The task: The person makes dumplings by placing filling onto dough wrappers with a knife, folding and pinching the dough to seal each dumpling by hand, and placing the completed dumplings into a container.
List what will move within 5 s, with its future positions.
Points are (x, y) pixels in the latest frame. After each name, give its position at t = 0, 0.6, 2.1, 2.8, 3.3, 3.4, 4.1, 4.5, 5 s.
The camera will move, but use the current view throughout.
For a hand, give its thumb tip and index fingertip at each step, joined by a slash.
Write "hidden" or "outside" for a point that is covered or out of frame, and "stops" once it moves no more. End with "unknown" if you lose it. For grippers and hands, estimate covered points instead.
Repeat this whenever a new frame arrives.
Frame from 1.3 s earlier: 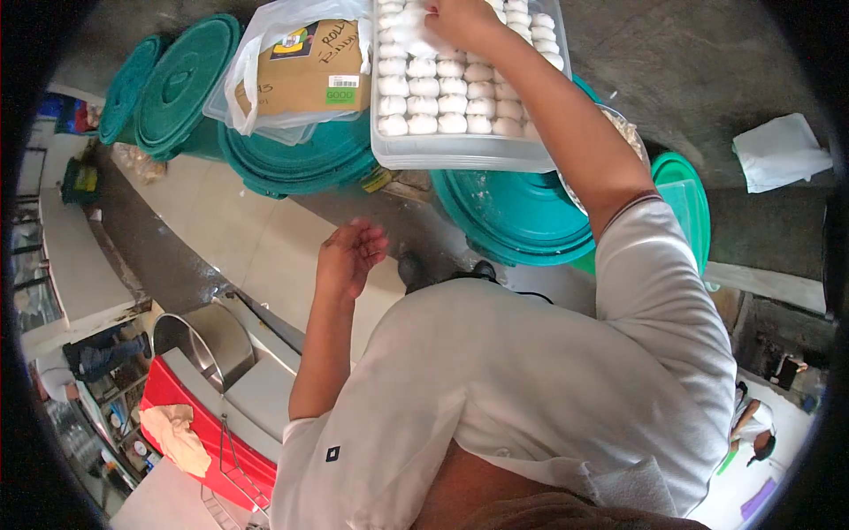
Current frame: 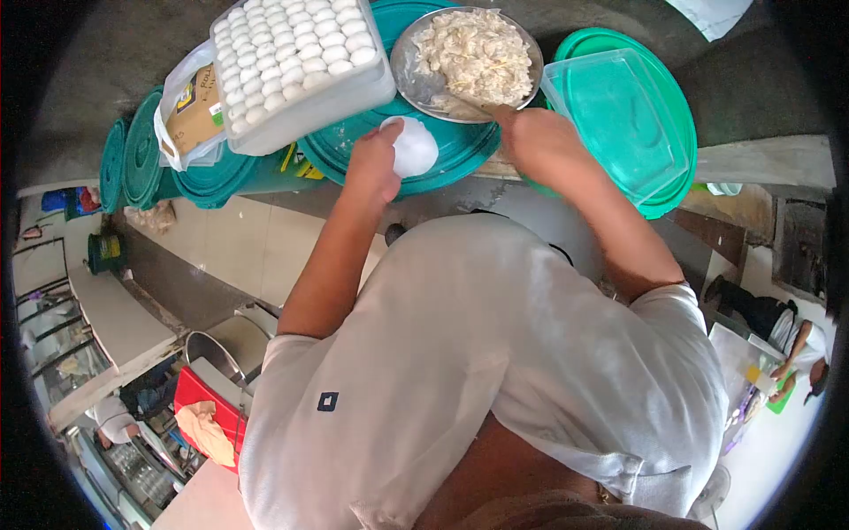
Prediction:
white dumpling wrapper: (411, 146) (410, 136) (416, 117) (407, 126) (412, 120) (411, 121) (399, 120) (426, 125) (429, 130)
metal knife: (475, 105) (479, 116) (499, 106) (465, 111) (466, 115) (460, 126) (484, 118) (464, 104) (464, 104)
left hand: (399, 121)/(409, 122) (393, 106)/(401, 108) (389, 85)/(402, 84) (377, 97)/(389, 96) (381, 92)/(394, 87) (382, 92)/(394, 89) (371, 91)/(386, 86) (390, 92)/(420, 87) (399, 113)/(422, 110)
right hand: (511, 134)/(505, 123) (510, 131)/(506, 128) (553, 141)/(543, 123) (497, 127)/(485, 119) (505, 134)/(490, 120) (511, 150)/(495, 134) (524, 139)/(514, 125) (458, 154)/(459, 129) (457, 139)/(455, 128)

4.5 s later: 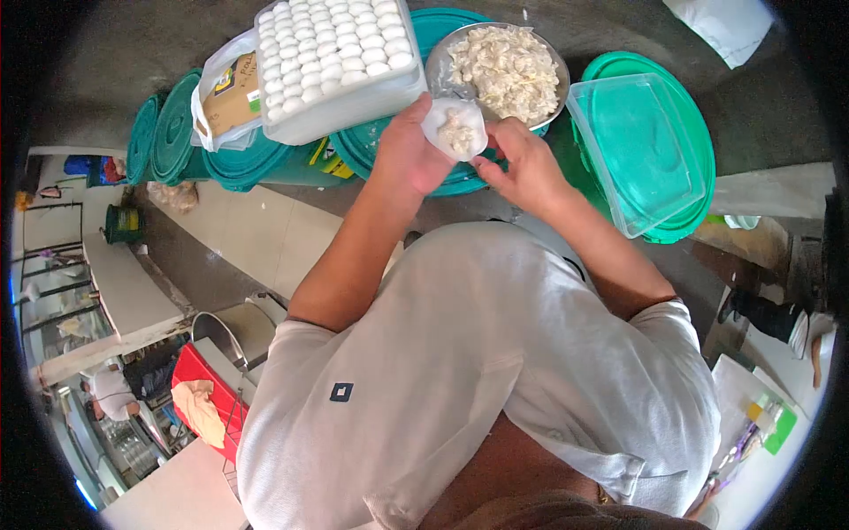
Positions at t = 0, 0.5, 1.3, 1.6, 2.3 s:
white dumpling wrapper: (455, 130) (457, 134) (459, 148) (463, 159) (463, 169)
left hand: (424, 95)/(452, 94) (431, 115)/(452, 115) (467, 147)/(469, 139) (466, 153)/(469, 151) (465, 165)/(466, 162)
right hand: (482, 159)/(486, 135) (483, 145)/(482, 134) (483, 155)/(482, 153) (483, 159)/(483, 155) (481, 169)/(477, 160)

